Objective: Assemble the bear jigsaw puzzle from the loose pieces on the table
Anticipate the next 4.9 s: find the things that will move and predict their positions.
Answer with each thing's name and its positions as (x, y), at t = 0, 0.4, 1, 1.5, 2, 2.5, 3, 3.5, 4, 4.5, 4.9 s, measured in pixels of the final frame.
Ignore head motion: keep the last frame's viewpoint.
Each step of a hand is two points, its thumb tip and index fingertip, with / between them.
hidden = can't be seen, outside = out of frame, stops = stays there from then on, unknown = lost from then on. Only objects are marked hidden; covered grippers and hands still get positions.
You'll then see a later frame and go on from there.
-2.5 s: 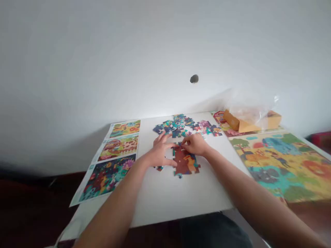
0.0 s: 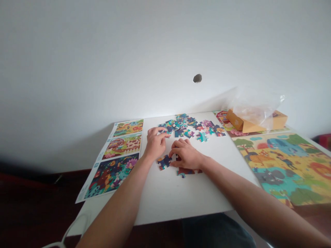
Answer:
assembled bear puzzle section: (188, 167) (188, 167) (188, 167) (188, 167) (188, 167) (188, 167) (186, 163) (184, 164) stops
dark blue puzzle piece: (165, 162) (169, 155) (170, 153) (177, 142) (179, 139) (180, 138) (186, 134) (182, 137) (180, 138) (182, 135) (187, 132)
left hand: (162, 138)/(171, 137) (162, 143)/(167, 146) (166, 147)/(169, 148) (171, 138)/(171, 142) (172, 138)/(172, 142) (174, 139)/(174, 140) (178, 157)/(178, 143) (178, 147)/(177, 134) (176, 145)/(176, 134) (177, 146)/(174, 130) (177, 152)/(177, 142)
right hand: (171, 166)/(170, 158) (175, 155)/(175, 150) (175, 152)/(176, 151) (182, 140)/(182, 141) (185, 138)/(179, 132) (187, 137)/(180, 131) (195, 133)/(188, 128) (191, 135)/(185, 131) (187, 134)/(182, 132) (190, 133)/(185, 128) (195, 130)/(191, 125)

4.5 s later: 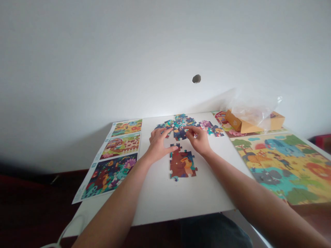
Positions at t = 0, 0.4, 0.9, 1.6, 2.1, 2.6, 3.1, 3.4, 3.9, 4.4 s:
dark blue puzzle piece: (180, 135) (186, 132) (181, 134) (180, 134) (179, 134) (178, 137) (181, 138) (181, 139) (180, 145) (180, 148)
left hand: (176, 146)/(173, 130) (176, 152)/(176, 143) (177, 148)/(174, 130) (171, 139)/(172, 130) (171, 139)/(172, 129) (173, 141)/(174, 130) (177, 158)/(178, 141) (176, 158)/(177, 141) (173, 148)/(176, 140) (171, 149)/(175, 142)
right hand: (188, 133)/(184, 129) (194, 130)/(190, 125) (189, 132)/(185, 128) (184, 141)/(180, 127) (183, 140)/(181, 127) (183, 135)/(182, 132) (186, 135)/(186, 135) (187, 136)/(186, 136) (185, 140)/(184, 141) (184, 142)/(184, 142)

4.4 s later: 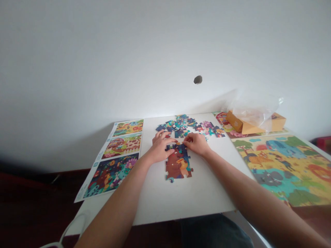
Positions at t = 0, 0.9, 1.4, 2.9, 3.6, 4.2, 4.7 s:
left hand: (172, 149)/(176, 143) (173, 149)/(178, 150) (172, 150)/(178, 146) (173, 150)/(178, 150) (174, 151)/(176, 149) (175, 156)/(175, 147) (176, 157)/(176, 147)
right hand: (185, 142)/(185, 143) (185, 143)/(186, 144) (185, 143)/(186, 144) (186, 146)/(181, 147) (186, 148)/(180, 151) (185, 149)/(177, 148) (185, 151)/(178, 153)

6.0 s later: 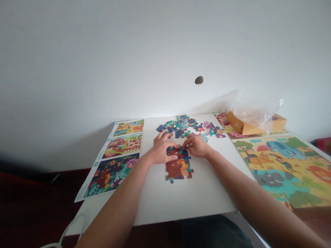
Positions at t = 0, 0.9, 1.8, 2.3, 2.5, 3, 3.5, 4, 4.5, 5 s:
left hand: (176, 158)/(178, 149) (175, 157)/(178, 155) (175, 159)/(177, 155) (180, 158)/(179, 155) (177, 153)/(179, 149) (175, 151)/(177, 148) (175, 151)/(177, 149) (172, 145)/(174, 142) (166, 142)/(167, 135) (168, 142)/(167, 135)
right hand: (192, 146)/(182, 147) (191, 149)/(180, 152) (190, 152)/(180, 157) (189, 152)/(182, 156) (189, 149)/(180, 153) (189, 158)/(181, 161) (189, 159)/(179, 162) (186, 152)/(179, 154) (189, 142)/(186, 141) (189, 142)/(186, 142)

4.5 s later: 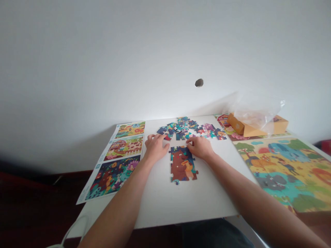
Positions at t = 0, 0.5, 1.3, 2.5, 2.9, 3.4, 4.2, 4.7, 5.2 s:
left hand: (167, 144)/(168, 137) (169, 144)/(168, 137) (179, 154)/(182, 145) (179, 152)/(181, 143) (180, 154)/(181, 143) (179, 150)/(178, 141) (176, 138)/(177, 129) (176, 138)/(174, 132) (172, 137)/(175, 132)
right hand: (190, 144)/(187, 143) (190, 144)/(187, 144) (190, 142)/(186, 136) (190, 140)/(187, 137) (189, 141)/(189, 135) (185, 142)/(188, 135) (186, 135)/(182, 128) (182, 137)/(179, 135) (184, 138)/(179, 133)

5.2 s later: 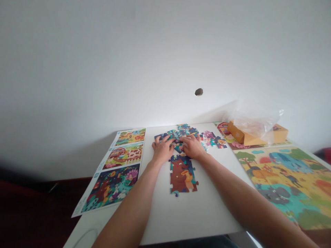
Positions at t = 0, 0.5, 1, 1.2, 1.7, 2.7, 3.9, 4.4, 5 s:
light blue puzzle piece: hidden hidden hidden hidden hidden (173, 144) (168, 136) stops
left hand: (173, 145)/(175, 140) (172, 145)/(173, 140) (172, 146)/(176, 140) (172, 146)/(176, 141) (173, 145)/(175, 141) (174, 146)/(176, 141) (164, 139)/(166, 135) (162, 141)/(163, 138) (164, 140)/(164, 137)
right hand: (184, 146)/(179, 141) (180, 144)/(179, 137) (180, 145)/(179, 140) (182, 144)/(181, 139) (182, 143)/(184, 136) (179, 150)/(179, 140) (181, 148)/(179, 147) (179, 149)/(178, 145) (181, 145)/(182, 138)

